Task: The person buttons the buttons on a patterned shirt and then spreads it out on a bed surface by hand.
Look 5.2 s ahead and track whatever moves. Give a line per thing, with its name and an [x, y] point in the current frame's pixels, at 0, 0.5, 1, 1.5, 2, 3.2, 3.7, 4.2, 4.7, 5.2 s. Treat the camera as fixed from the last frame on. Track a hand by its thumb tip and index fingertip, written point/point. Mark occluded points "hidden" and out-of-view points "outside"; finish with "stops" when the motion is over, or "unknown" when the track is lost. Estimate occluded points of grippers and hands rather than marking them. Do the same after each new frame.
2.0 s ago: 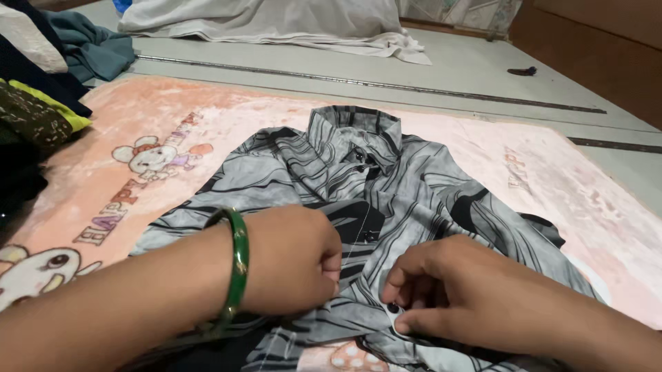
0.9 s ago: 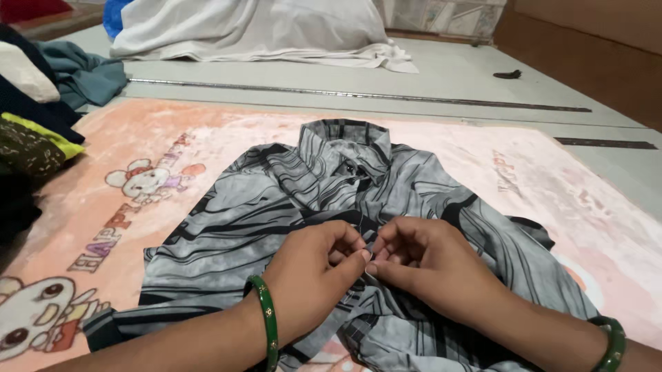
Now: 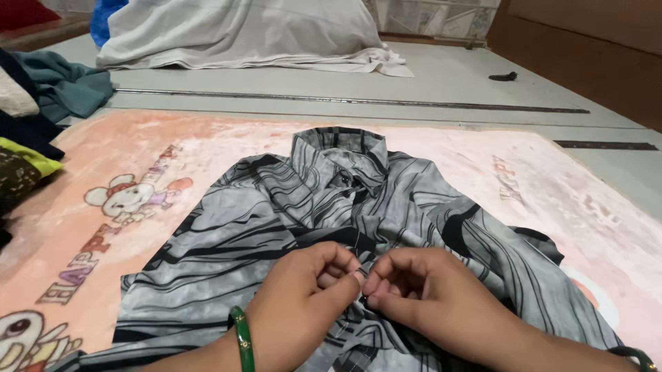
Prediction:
grey and black patterned shirt: [357, 256] [359, 258] [360, 259] [362, 260] [361, 261] [364, 266] stops
left hand: [357, 280]/[359, 284] [363, 291]/[360, 291] [357, 290]/[357, 284] [354, 289]/[355, 285] [355, 289]/[356, 288] [364, 298]/[362, 291] [366, 312]/[362, 293] [360, 309]/[355, 291] [375, 319]/[360, 291] [356, 296]/[360, 284]
right hand: [372, 304]/[372, 297] [371, 295]/[374, 290] [380, 287]/[370, 284] [377, 287]/[373, 284] [377, 290]/[373, 285] [378, 292]/[374, 286] [377, 294]/[380, 280] [370, 306]/[379, 274] [375, 296]/[387, 279] [373, 290]/[393, 278]

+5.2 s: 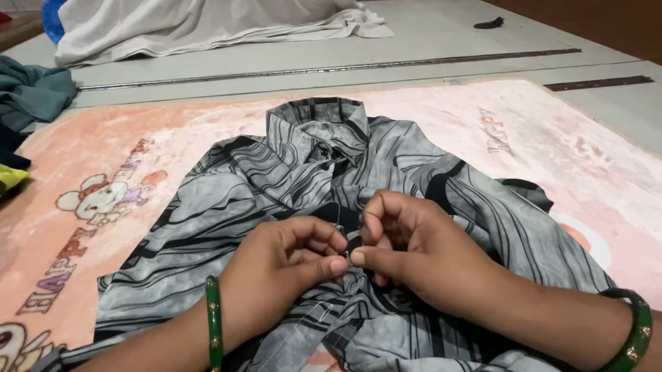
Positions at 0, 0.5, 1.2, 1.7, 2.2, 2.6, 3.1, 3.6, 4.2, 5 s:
grey and black patterned shirt: [346, 234] [346, 233] [341, 235] [329, 234] [326, 230] [331, 232] [336, 235] stops
left hand: [340, 265]/[344, 253] [343, 251]/[344, 250] [336, 244]/[330, 236] [320, 263]/[309, 250] [338, 257]/[333, 252] [335, 262]/[330, 266] [335, 262]/[332, 257] [335, 263]/[330, 261] [339, 265]/[333, 268] [339, 266]/[335, 267]
right hand: [356, 257]/[376, 243] [354, 256]/[365, 243] [371, 206]/[355, 192] [371, 194]/[344, 166] [370, 225]/[330, 195] [411, 263]/[410, 228] [451, 216]/[445, 210] [405, 248]/[391, 239] [392, 279]/[377, 235] [390, 270]/[405, 248]

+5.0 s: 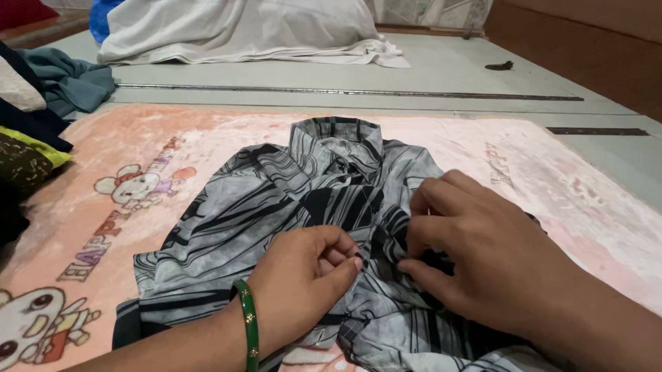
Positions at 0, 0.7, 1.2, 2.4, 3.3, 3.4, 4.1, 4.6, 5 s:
grey and black patterned shirt: [357, 243] [359, 244] [362, 246] [369, 245] stops
left hand: [358, 267]/[353, 268] [363, 274]/[357, 272] [370, 282]/[364, 282] [362, 280]/[368, 275] [371, 280]/[373, 264] [372, 280]/[373, 265] [371, 286]/[368, 265] [368, 282]/[368, 257] [365, 268]/[370, 258]
right hand: [405, 275]/[420, 256] [394, 301]/[386, 283] [389, 304]/[393, 298] [385, 267]/[400, 251] [384, 264]/[404, 254] [385, 261]/[402, 253] [382, 278]/[396, 252] [383, 264]/[404, 246] [383, 271]/[394, 258]

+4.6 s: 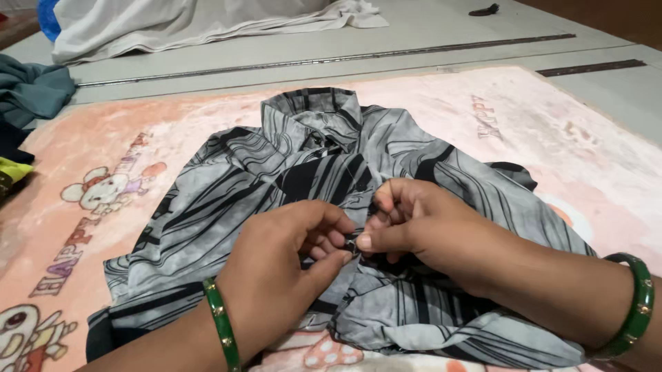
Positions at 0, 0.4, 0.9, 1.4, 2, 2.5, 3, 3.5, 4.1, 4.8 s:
grey and black patterned shirt: [348, 220] [348, 219] [335, 228] [334, 218] [332, 142] [313, 128] [320, 126] [316, 136] [321, 130] [328, 139]
left hand: [346, 260]/[345, 234] [342, 246]/[347, 235] [249, 191]/[231, 160] [191, 119]/[186, 119] [161, 34]/[138, 10] [304, 243]/[297, 197] [304, 203]/[301, 186] [307, 198]/[307, 179] [317, 225]/[330, 190] [287, 179]/[287, 139]
right hand: [363, 239]/[384, 218] [363, 246]/[374, 231] [404, 174]/[422, 132] [443, 107]/[445, 102] outside [372, 206]/[348, 185] [372, 202]/[365, 188] [564, 46]/[571, 15] [418, 186]/[405, 175] [459, 139]/[454, 112]

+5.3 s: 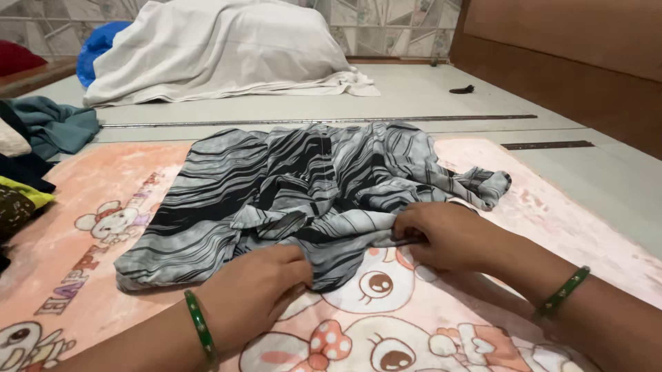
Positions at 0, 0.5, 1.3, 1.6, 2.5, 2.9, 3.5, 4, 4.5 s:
grey and black patterned shirt: [312, 202] [313, 206] [326, 218] [327, 219] stops
left hand: [302, 294]/[306, 282] [273, 303]/[280, 303] [283, 262]/[283, 230] [302, 272]/[306, 245] [318, 301]/[324, 273] [313, 282]/[319, 248] [302, 284]/[310, 241] [326, 325]/[331, 310] [328, 282]/[331, 288]
right hand: [415, 250]/[398, 235] [451, 284]/[437, 280] [395, 217]/[390, 181] [410, 236]/[399, 232] [424, 260]/[412, 258] [386, 265]/[393, 244] [402, 297]/[397, 295] [400, 316]/[395, 315] [387, 303]/[383, 305]

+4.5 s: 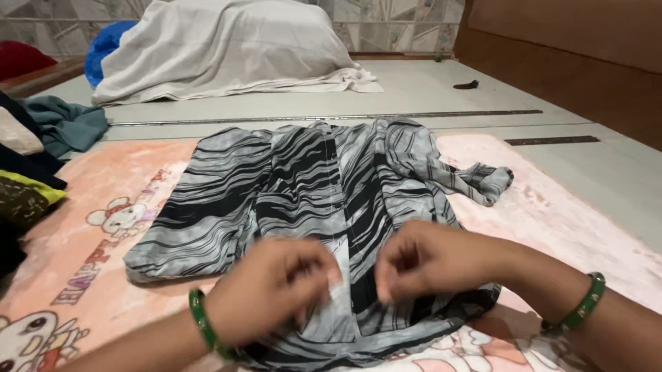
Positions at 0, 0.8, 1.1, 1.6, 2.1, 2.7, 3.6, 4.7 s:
left hand: [330, 280]/[333, 285] [329, 251]/[323, 247] [329, 240]/[328, 239] [328, 238]/[326, 243] [329, 234]/[331, 240] [334, 254]/[328, 242] [336, 257]/[331, 244] [328, 244]/[334, 239]
right hand: [389, 301]/[385, 302] [344, 247]/[347, 249] [344, 247]/[346, 247] [343, 242]/[342, 245] [344, 239]/[343, 243] [342, 244]/[345, 235] [340, 239]/[353, 227] [340, 247]/[345, 233]

